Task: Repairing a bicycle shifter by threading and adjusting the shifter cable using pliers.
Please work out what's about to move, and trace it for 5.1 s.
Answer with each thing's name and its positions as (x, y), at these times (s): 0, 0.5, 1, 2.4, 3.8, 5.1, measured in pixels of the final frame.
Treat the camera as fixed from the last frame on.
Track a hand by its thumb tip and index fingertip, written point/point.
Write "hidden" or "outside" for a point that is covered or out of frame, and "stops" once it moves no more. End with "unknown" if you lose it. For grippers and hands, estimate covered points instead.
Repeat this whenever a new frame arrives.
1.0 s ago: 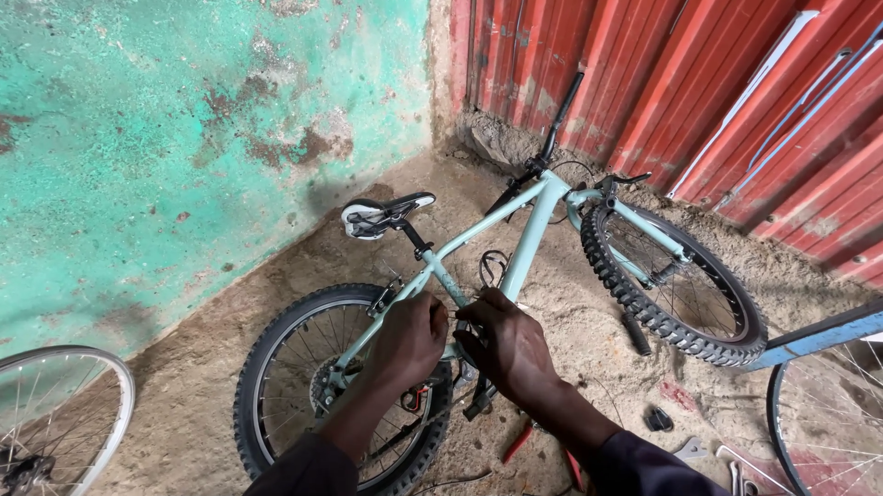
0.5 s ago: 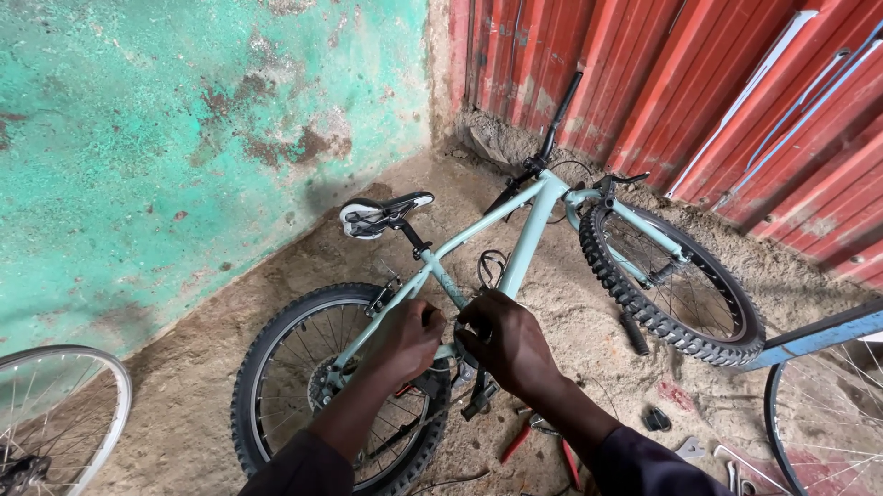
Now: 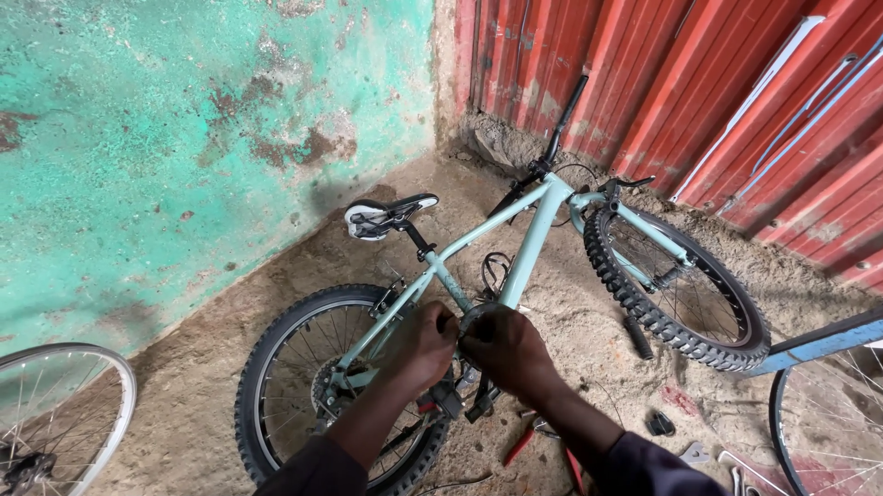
thin metal shifter cable with black shifter: (461, 322) (477, 313) (476, 323) (471, 324) (471, 310) (459, 317)
left hand: (451, 322)/(453, 327) (458, 323)/(448, 333) (461, 315)/(456, 305) (460, 326)/(462, 314) (460, 318)/(462, 312) (448, 305)/(446, 299)
right hand: (464, 346)/(467, 349) (491, 313)/(489, 314) (479, 319)/(474, 320) (483, 300)/(478, 316) (483, 309)/(483, 318) (456, 332)/(460, 308)

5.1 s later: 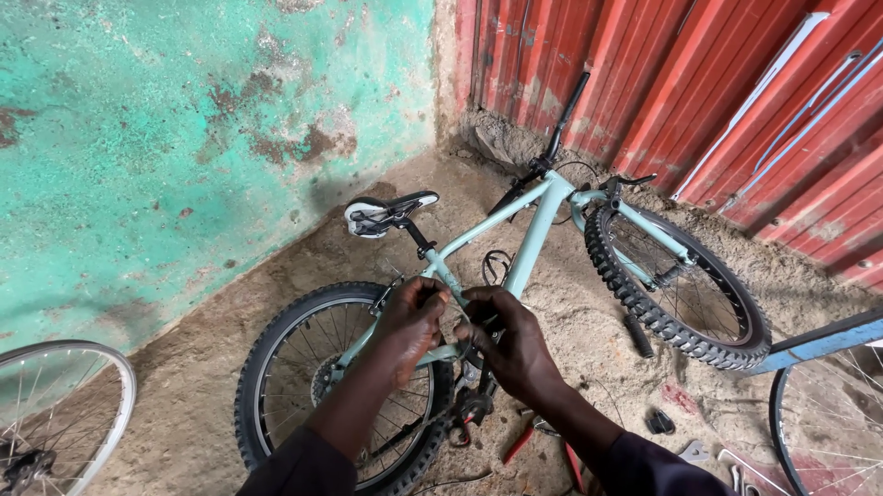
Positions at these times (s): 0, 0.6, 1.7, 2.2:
thin metal shifter cable with black shifter: (459, 314) (476, 301) (479, 310) (470, 317)
left hand: (448, 302)/(447, 296) (461, 295)/(464, 303) (473, 300)/(469, 316) (452, 297)/(453, 305)
right hand: (457, 329)/(461, 305) (500, 292)/(483, 289) (467, 321)/(459, 326) (454, 353)/(459, 346)

